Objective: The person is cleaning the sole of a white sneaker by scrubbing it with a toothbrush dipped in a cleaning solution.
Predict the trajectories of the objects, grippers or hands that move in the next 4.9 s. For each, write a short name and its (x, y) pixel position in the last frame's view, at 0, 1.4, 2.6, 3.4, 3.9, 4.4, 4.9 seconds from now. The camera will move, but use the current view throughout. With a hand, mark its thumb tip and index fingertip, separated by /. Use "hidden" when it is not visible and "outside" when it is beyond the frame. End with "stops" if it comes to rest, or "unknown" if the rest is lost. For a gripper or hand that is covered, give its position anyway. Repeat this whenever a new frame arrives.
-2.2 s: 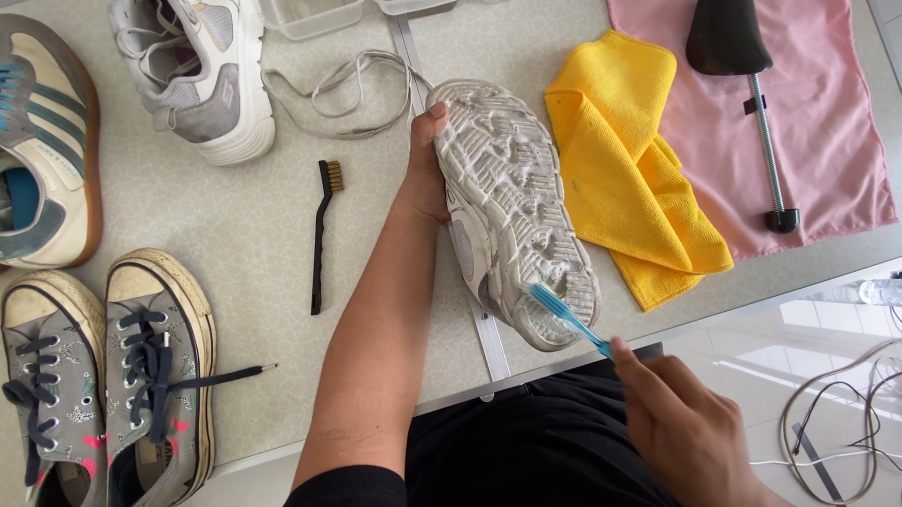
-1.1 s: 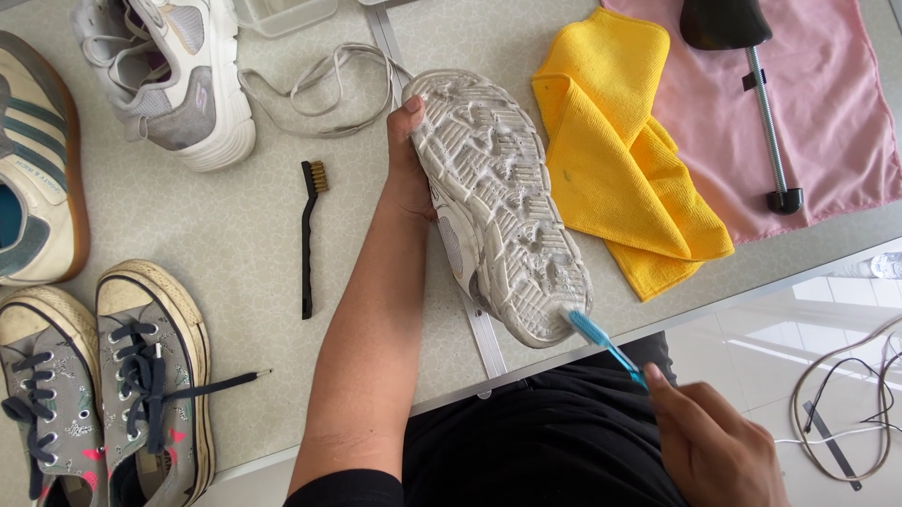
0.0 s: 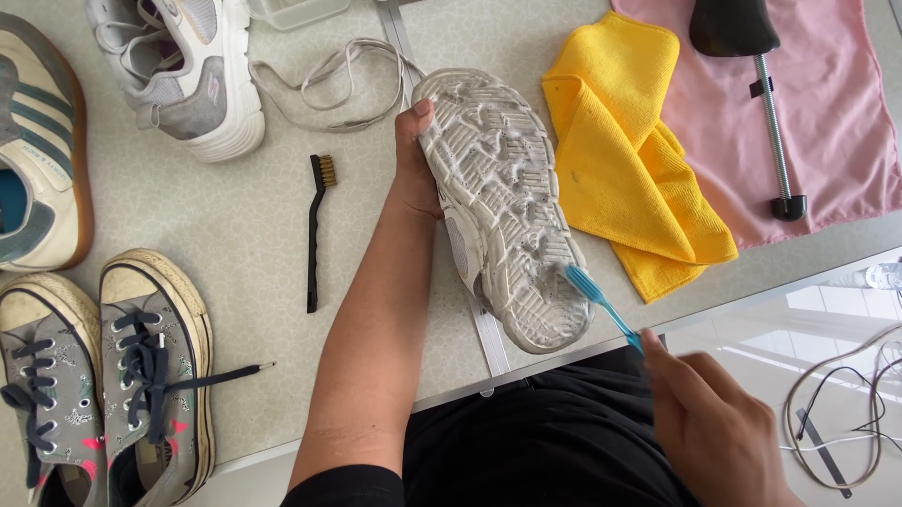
white and grey sneaker: (502, 208) (508, 214) (522, 214) stops
blue toothbrush: (617, 320) (594, 241) (577, 223) (584, 219) stops
left hand: (434, 95)/(485, 99) (436, 106)/(483, 110) (448, 101)/(492, 107) (455, 102)/(485, 102) stops
right hand: (659, 369)/(646, 336) (633, 295)/(622, 263) (615, 272)/(607, 246) stops

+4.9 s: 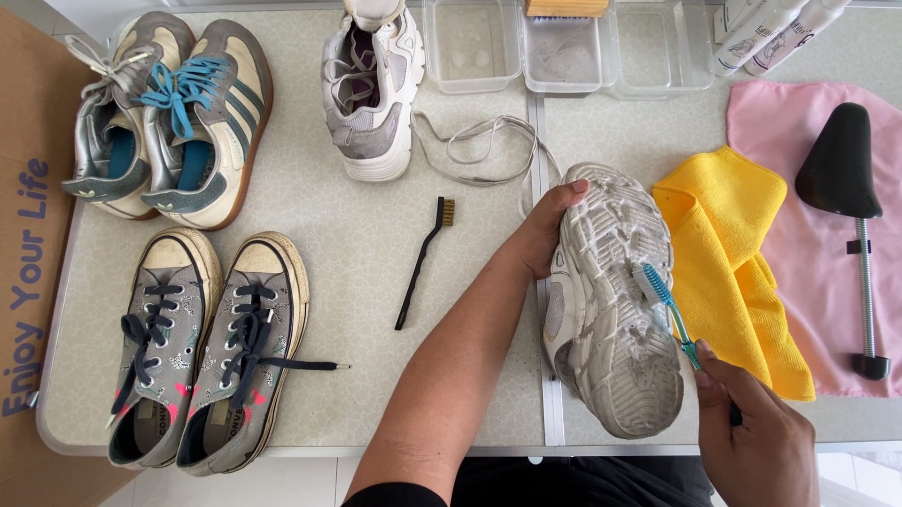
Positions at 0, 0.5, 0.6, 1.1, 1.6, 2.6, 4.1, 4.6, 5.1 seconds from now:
blue toothbrush: (681, 325) (658, 240) (650, 223) (664, 258) (689, 312) (696, 330) (643, 212) (675, 268) (689, 284)
right hand: (705, 379)/(703, 355) (692, 287)/(677, 263) (690, 269)/(669, 242) (696, 310)/(687, 284) (729, 373)/(717, 342) (730, 384)/(720, 355) (682, 257)/(664, 229) (710, 321)/(701, 292) (725, 330)/(715, 303)

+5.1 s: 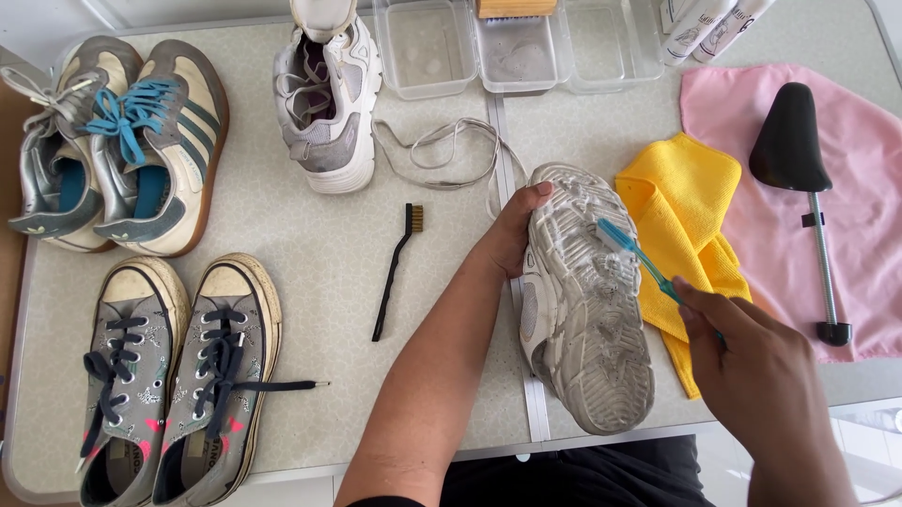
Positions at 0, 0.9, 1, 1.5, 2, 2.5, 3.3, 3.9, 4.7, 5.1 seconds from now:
blue toothbrush: (654, 272) (675, 228) (673, 224) (589, 187) (664, 287) (591, 194) (674, 365) (640, 394) (615, 413) (664, 441)
left hand: (547, 194)/(581, 200) (548, 192)/(584, 199) (549, 192)/(585, 203) (543, 190)/(581, 198) (547, 192)/(582, 196) (549, 180)/(585, 197) (541, 190)/(569, 198) (536, 183)/(570, 193) (528, 186)/(544, 189) (522, 183)/(550, 186)
right hand: (690, 314)/(680, 288) (717, 257)/(702, 237) (716, 252)/(700, 233) (628, 209)/(611, 194) (713, 328)/(694, 300) (626, 225)/(615, 221) (721, 418)/(701, 382) (693, 434)/(663, 397) (652, 449)/(640, 417) (701, 482)/(686, 459)

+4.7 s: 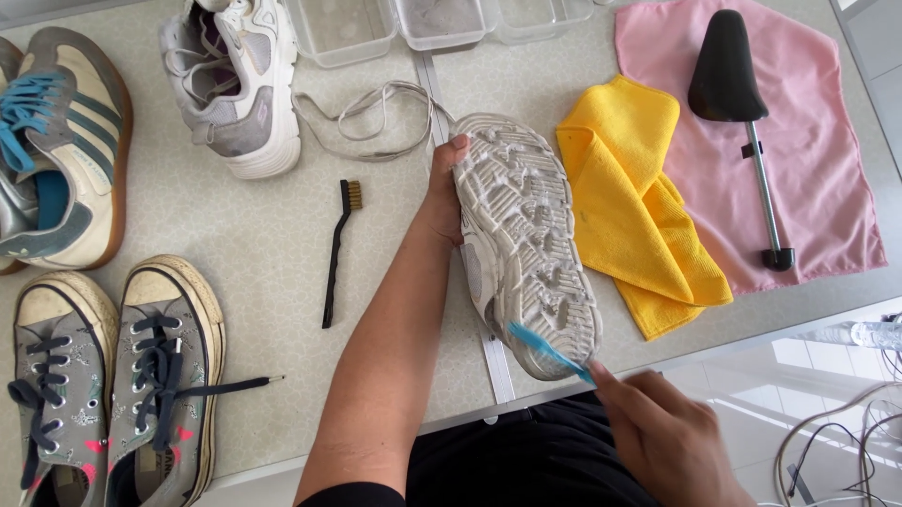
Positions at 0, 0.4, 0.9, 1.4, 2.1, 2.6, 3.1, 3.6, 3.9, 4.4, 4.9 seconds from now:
blue toothbrush: (571, 365) (622, 385) (579, 342) (612, 383) (600, 399) (587, 404) (558, 381) (619, 365) (619, 335) (630, 329) (625, 402)
left hand: (464, 145)/(483, 146) (458, 142)/(489, 144) (466, 140)/(502, 146) (463, 137)/(494, 141) (464, 137)/(487, 139) (466, 136)/(507, 143) (465, 137)/(503, 144) (464, 139)/(505, 145) (465, 141)/(503, 144) (472, 142)/(510, 147) (480, 131)/(519, 139)
right hand: (609, 395)/(593, 365) (658, 419)/(643, 399) (619, 382)/(605, 349) (648, 419)/(635, 392) (642, 425)/(630, 403) (648, 432)/(622, 411) (604, 402)/(592, 384) (648, 391)/(643, 372) (648, 368)/(643, 348) (657, 360)/(653, 343) (651, 420)/(649, 403)

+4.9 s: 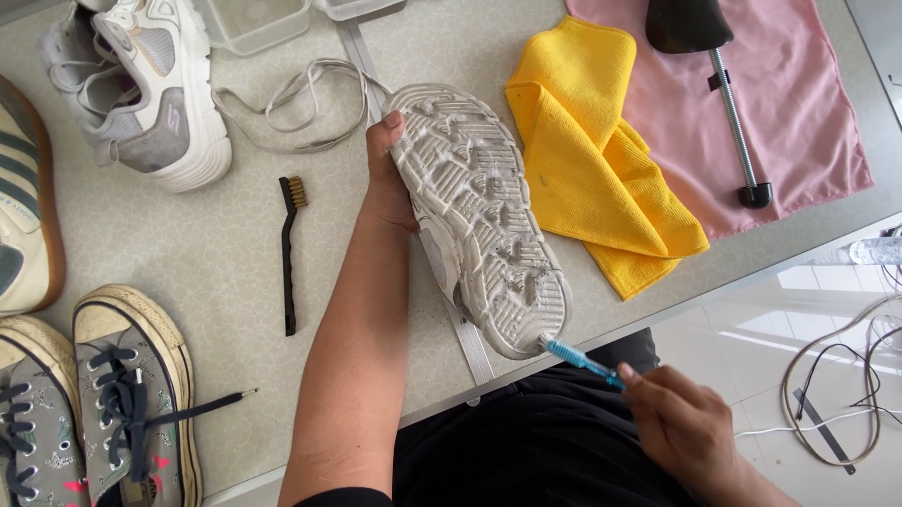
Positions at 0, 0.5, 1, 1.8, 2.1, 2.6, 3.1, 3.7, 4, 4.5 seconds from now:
blue toothbrush: (599, 369) (589, 318) (579, 299) (586, 333) (548, 275) (509, 185) (595, 299) (534, 142) (566, 239) (528, 151)
right hand: (627, 384)/(622, 367) (617, 345)/(612, 330) (611, 321)/(606, 309) (626, 360)/(603, 347) (594, 306)/(574, 292) (558, 215)/(542, 210) (632, 334)/(619, 311) (568, 180)/(560, 168) (599, 278)/(589, 266) (559, 185)/(549, 176)

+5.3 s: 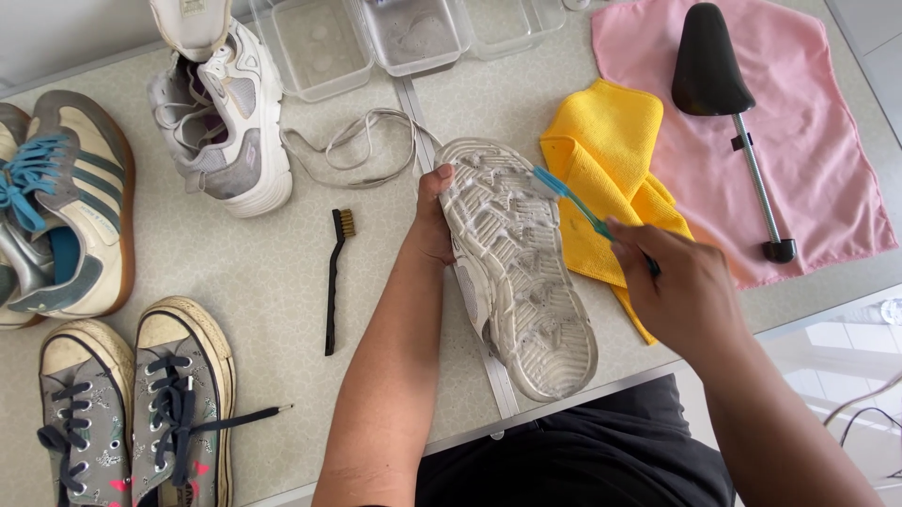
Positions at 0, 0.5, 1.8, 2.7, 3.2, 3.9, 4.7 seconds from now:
blue toothbrush: (586, 211) (540, 167) (572, 234) (523, 182) (590, 293) (570, 219) (602, 312)
left hand: (451, 173)/(491, 169) (452, 174)/(499, 170) (460, 169)/(494, 172) (464, 170)/(505, 168) (457, 167)/(501, 165) (439, 154)/(492, 156) (444, 154)/(485, 155)
right hand: (621, 248)/(610, 230) (580, 193)/(568, 179) (614, 269)/(600, 245) (555, 206)/(548, 203) (635, 340)/(620, 313) (613, 262)/(591, 231) (650, 359)/(628, 331)

